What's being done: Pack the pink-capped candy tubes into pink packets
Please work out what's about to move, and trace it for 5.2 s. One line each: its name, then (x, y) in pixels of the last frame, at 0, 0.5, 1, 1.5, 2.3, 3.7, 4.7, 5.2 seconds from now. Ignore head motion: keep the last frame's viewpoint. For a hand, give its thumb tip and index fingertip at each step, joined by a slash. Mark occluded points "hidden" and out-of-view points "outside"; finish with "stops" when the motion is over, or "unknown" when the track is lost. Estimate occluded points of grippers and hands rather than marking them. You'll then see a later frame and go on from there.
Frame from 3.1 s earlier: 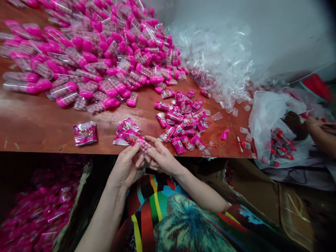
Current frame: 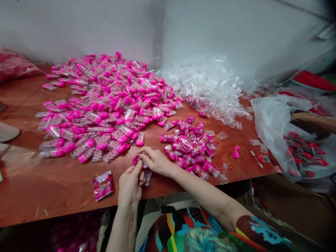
pink-capped candy tube: (140, 139) (142, 148) (157, 169) (160, 174) (166, 174) (168, 175) (166, 182) (163, 182)
pink printed packet: (136, 161) (131, 162) (134, 173) (141, 179) (146, 182) (147, 181) (153, 179) (152, 179)
left hand: (146, 160)/(139, 172) (138, 163)/(130, 172) (140, 171)/(133, 182) (146, 175)/(140, 185) (152, 180)/(148, 189) (150, 179)/(150, 189) (165, 180)/(165, 190) (163, 181)/(162, 201)
right hand: (141, 153)/(136, 153) (146, 149)/(145, 147) (156, 167)/(153, 169) (161, 180)/(159, 172) (164, 182)/(164, 169) (165, 183)/(166, 170) (164, 192)/(162, 177) (169, 185)/(164, 177)

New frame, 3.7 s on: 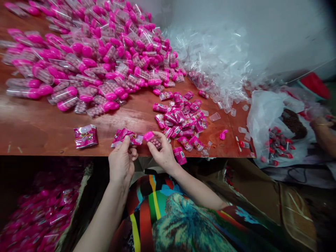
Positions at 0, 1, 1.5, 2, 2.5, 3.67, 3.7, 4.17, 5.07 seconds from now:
pink printed packet: (130, 138) (136, 136) (135, 135) (138, 137) (143, 139) hidden hidden hidden hidden
left hand: (133, 136)/(132, 145) (148, 138)/(147, 149) (146, 138)/(142, 156) (149, 139)/(149, 149) (151, 141)/(148, 153) (140, 125)/(139, 128) (140, 125)/(139, 128) (146, 124)/(145, 127) (131, 143)/(132, 136)
right hand: (149, 144)/(152, 134) (145, 151)/(147, 138) (151, 144)/(149, 139) (149, 143)/(149, 138) (149, 147)/(150, 138) (138, 87)/(137, 88) (138, 87)/(137, 88) (142, 86)/(138, 85) (111, 96)/(115, 86)

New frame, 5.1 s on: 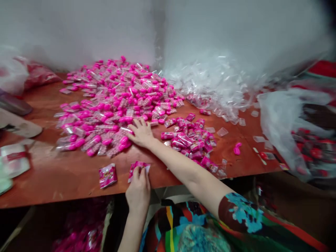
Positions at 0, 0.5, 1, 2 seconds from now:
pink-capped candy tube: hidden hidden (113, 154) (106, 159)
left hand: (146, 175)/(146, 168) (141, 172)/(140, 164) (141, 177)/(141, 170) (130, 182)/(134, 175)
right hand: (126, 136)/(128, 127) (166, 124)/(165, 122) (122, 157)/(121, 158) (125, 151)/(124, 151)

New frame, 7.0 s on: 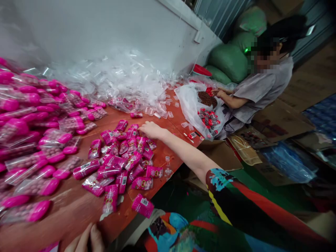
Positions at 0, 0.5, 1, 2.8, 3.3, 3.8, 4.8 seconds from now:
empty clear plastic tube: hidden (160, 125) (158, 129) (161, 134) stops
right hand: (143, 134)/(140, 133) (162, 120)/(163, 122) (159, 127)/(160, 127) unknown

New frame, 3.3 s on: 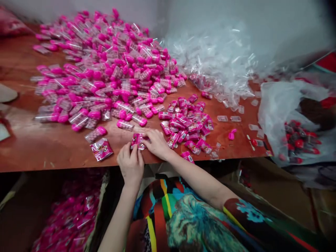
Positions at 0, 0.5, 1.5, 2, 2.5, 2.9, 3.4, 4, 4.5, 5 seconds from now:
pink-capped candy tube: (125, 125) (125, 125) (129, 123) (142, 149) (146, 148) (150, 148) (153, 149) (149, 151) (154, 144) (156, 148)
pink printed packet: (138, 141) (136, 138) (113, 142) (129, 144) (132, 144) (135, 145) (136, 147) (137, 144) (147, 140) (147, 142)
left hand: (140, 150)/(139, 144) (141, 141)/(141, 148) (118, 143)/(111, 148) (132, 144)/(130, 148) (137, 147)/(135, 148) (143, 146)/(140, 150) (139, 147)/(139, 151) (150, 144)/(150, 149) (158, 146)/(157, 154) (156, 147)/(155, 154)
right hand: (143, 140)/(142, 135) (143, 137)/(144, 130) (131, 124)/(128, 123) (145, 149)/(144, 142) unknown

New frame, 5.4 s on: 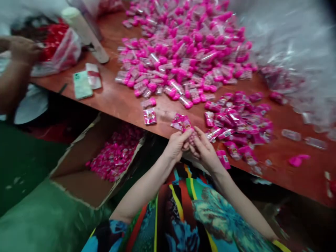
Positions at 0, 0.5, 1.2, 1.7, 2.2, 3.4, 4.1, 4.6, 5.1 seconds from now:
pink-capped candy tube: (191, 136) (187, 136) (206, 146) (210, 151) (235, 156) hidden hidden hidden hidden
pink printed packet: (184, 125) (182, 133) (205, 144) (209, 150) (234, 155) hidden hidden hidden hidden
pink printed packet: (177, 122) (177, 122) (177, 122) (177, 122) (177, 122) (176, 119) (174, 115) (175, 116) (179, 119)
pink-capped candy tube: (185, 102) (185, 102) (185, 102) (185, 102) (185, 102) (185, 102) (181, 100) (184, 105) (191, 122)
left hand: (193, 130)/(191, 138) (188, 135)/(185, 144) (207, 152)/(207, 147) (215, 155)/(212, 154) (225, 152)/(224, 155) unknown
right hand: (194, 137)/(192, 128) (188, 141)/(185, 134) (207, 149)/(205, 136) (208, 150)/(205, 145) (231, 164)/(234, 149) (179, 124)/(176, 120) (184, 102)/(179, 97) (185, 103)/(185, 103) (185, 126)/(188, 120)

